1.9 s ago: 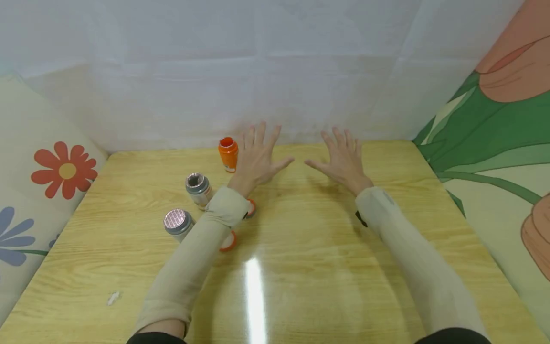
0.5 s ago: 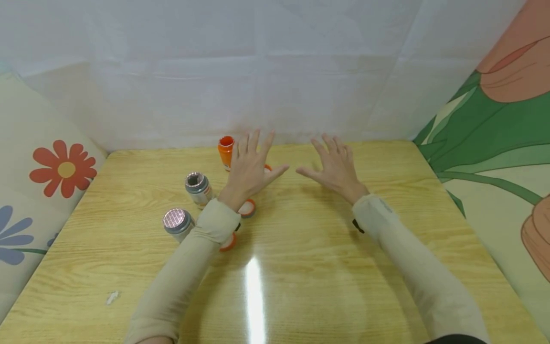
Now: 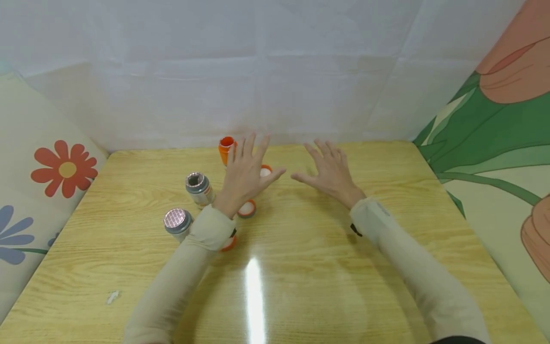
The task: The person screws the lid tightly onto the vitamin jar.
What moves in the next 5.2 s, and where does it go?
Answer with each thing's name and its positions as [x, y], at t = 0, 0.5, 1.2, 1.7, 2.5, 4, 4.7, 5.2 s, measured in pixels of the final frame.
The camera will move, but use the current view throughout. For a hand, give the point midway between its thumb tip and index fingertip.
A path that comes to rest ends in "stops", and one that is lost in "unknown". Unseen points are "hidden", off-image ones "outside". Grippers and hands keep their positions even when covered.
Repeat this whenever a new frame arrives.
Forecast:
left hand: [279, 152] [275, 157] [265, 163] [255, 165] [236, 168] [199, 182] [186, 190] [183, 196]

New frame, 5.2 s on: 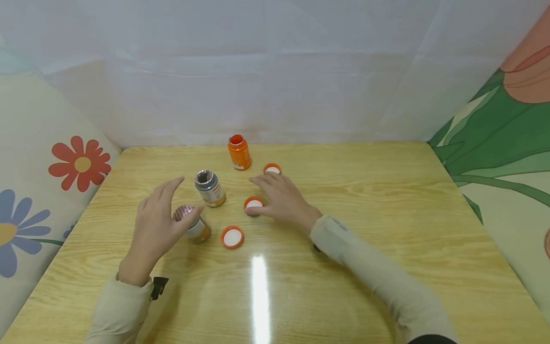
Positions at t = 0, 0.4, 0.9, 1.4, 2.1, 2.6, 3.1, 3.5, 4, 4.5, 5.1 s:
gray vitamin jar with foil seal: [194, 226] [194, 226] [194, 226] [194, 226] [192, 222] [192, 222] [193, 223] [193, 223] [194, 224] [197, 225] [210, 226]
gray lid with orange rim and white liner: [254, 205] [254, 205] [254, 205] [254, 205] [255, 206] [255, 206] [255, 207] [256, 207] [259, 208] [265, 208] [276, 206]
left hand: [192, 194] [191, 200] [190, 207] [192, 212] [195, 221] [195, 222] [195, 223] [195, 224] [197, 225] [202, 229] [214, 231]
right hand: [249, 195] [247, 198] [246, 201] [249, 205] [252, 206] [253, 206] [253, 208] [255, 208] [258, 209] [263, 209] [274, 207]

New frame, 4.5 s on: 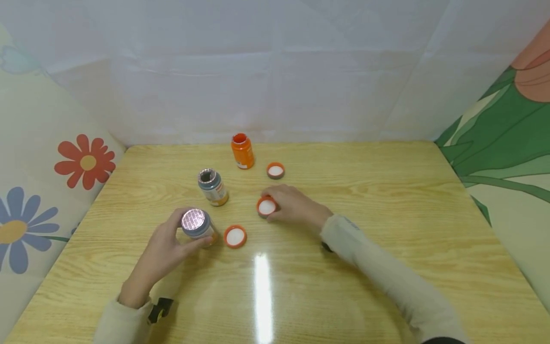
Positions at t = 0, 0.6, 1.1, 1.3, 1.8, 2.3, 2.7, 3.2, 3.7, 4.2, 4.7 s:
gray vitamin jar with foil seal: [198, 226] [210, 227] [229, 229] [236, 229] [249, 227] [259, 227] [265, 226] [269, 226] [273, 228] stops
gray lid with orange rim and white liner: [267, 207] [278, 206] [284, 207] [287, 207] [292, 207] [298, 208] [305, 208] [312, 211] [319, 213] [323, 214] [323, 217]
left hand: [204, 228] [216, 230] [236, 233] [243, 233] [254, 230] [263, 231] [268, 230] [273, 231] [277, 232] stops
right hand: [266, 208] [277, 207] [284, 208] [286, 208] [291, 206] [297, 206] [305, 209] [313, 211] [321, 213] [323, 214] [322, 217]

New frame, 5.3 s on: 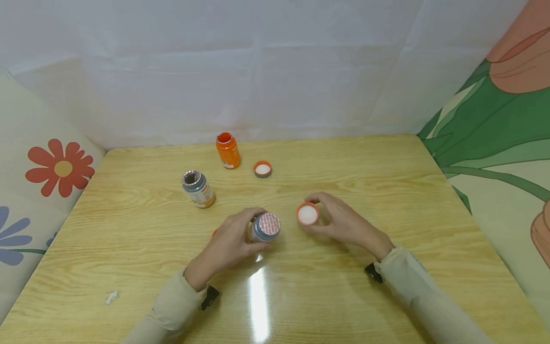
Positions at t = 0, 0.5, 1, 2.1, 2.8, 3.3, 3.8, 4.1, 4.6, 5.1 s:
gray lid with orange rim and white liner: [308, 215] [306, 215] [302, 218] [299, 220] [297, 221] [295, 220] [284, 220] [282, 220] [279, 221] [278, 221]
right hand: [308, 216] [306, 218] [301, 221] [301, 224] [297, 226] [295, 225] [286, 225] [282, 224] stops

